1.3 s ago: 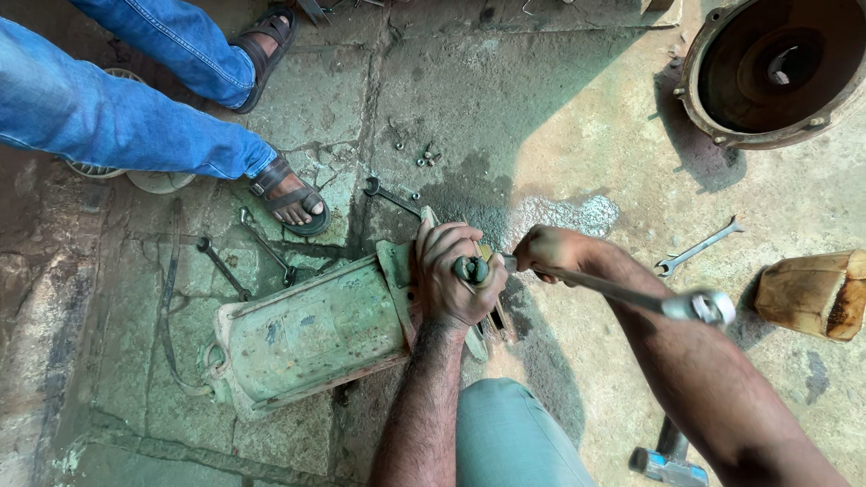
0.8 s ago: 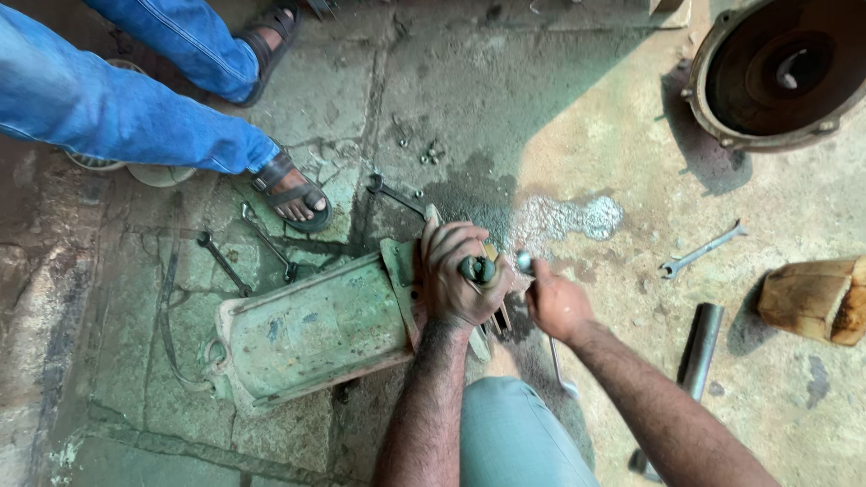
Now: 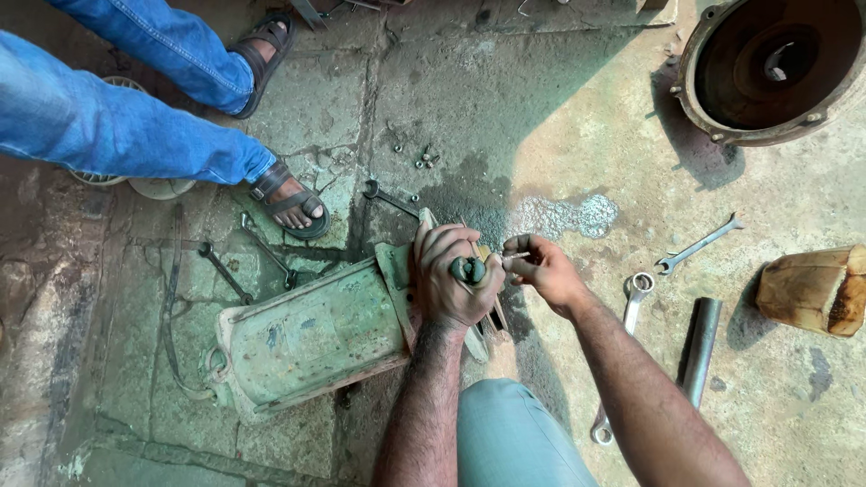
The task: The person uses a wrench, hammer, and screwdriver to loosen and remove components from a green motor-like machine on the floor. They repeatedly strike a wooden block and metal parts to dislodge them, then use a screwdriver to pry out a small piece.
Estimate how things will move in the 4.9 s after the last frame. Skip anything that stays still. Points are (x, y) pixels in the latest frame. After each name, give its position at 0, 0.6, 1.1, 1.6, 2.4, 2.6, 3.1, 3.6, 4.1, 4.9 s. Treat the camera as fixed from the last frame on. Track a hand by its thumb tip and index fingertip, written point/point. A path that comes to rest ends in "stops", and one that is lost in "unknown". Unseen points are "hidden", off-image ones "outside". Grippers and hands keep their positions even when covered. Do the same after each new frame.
green-handled screwdriver: (467, 269) (466, 270) (468, 269) (467, 269) (466, 272) (466, 271) (462, 272) (470, 276) (493, 327) (501, 330)
hex nut: (510, 262) (506, 262) (509, 265) (509, 262) (587, 244) (606, 239) (651, 229) stops
metal washer: hidden hidden hidden hidden hidden (586, 252) (610, 230) stops
left hand: (495, 257)/(477, 256) (495, 258)/(475, 261) (495, 258)/(477, 258) (495, 257)/(475, 259) (493, 259)/(475, 261) (491, 258)/(477, 262) (496, 257)/(464, 244) (454, 266)/(425, 217) (418, 245)/(423, 219) (502, 248)/(457, 220)
right hand: (499, 257)/(493, 248) (492, 251)/(486, 242) (496, 251)/(487, 243) (496, 252)/(488, 241) (517, 244)/(511, 239) (570, 230)/(570, 234) (520, 280)/(506, 241) (469, 287)/(471, 265) (484, 316)/(481, 301) (484, 331)/(501, 317)

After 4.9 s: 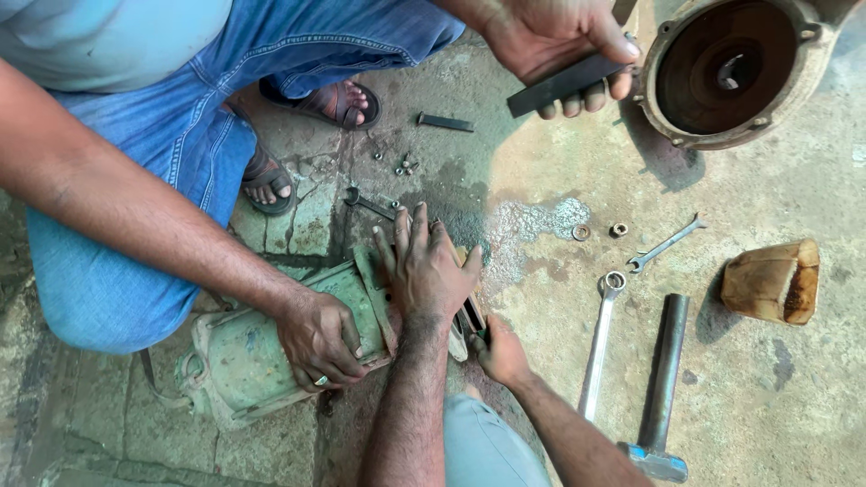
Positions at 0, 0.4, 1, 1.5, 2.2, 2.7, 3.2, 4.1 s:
large silver ring wrench: (598, 354) (598, 354) (598, 354) (599, 355) (577, 391) (610, 349) (604, 354) (604, 354)
green-handled screwdriver: (479, 331) (486, 348) (488, 349) (489, 352) (489, 352) (489, 352) (516, 413) (816, 396)
blue-headed hammer with steel handle: (664, 379) (664, 379) (664, 379) (664, 379) (664, 379) (664, 379) (664, 379) (683, 385)
left hand: (476, 250)/(433, 223) (458, 249)/(434, 223) (456, 242)/(437, 227) (460, 245)/(444, 242) (459, 245)/(440, 228) (459, 247)/(448, 255) (459, 247)/(440, 231) (385, 297)/(380, 253)
right hand: (463, 333)/(479, 319) (476, 355)/(479, 350) (477, 359)/(474, 362) (572, 372)/(606, 351) (555, 412)/(559, 422) (582, 361)/(606, 352) (510, 427)/(512, 414) (626, 411)/(656, 404)

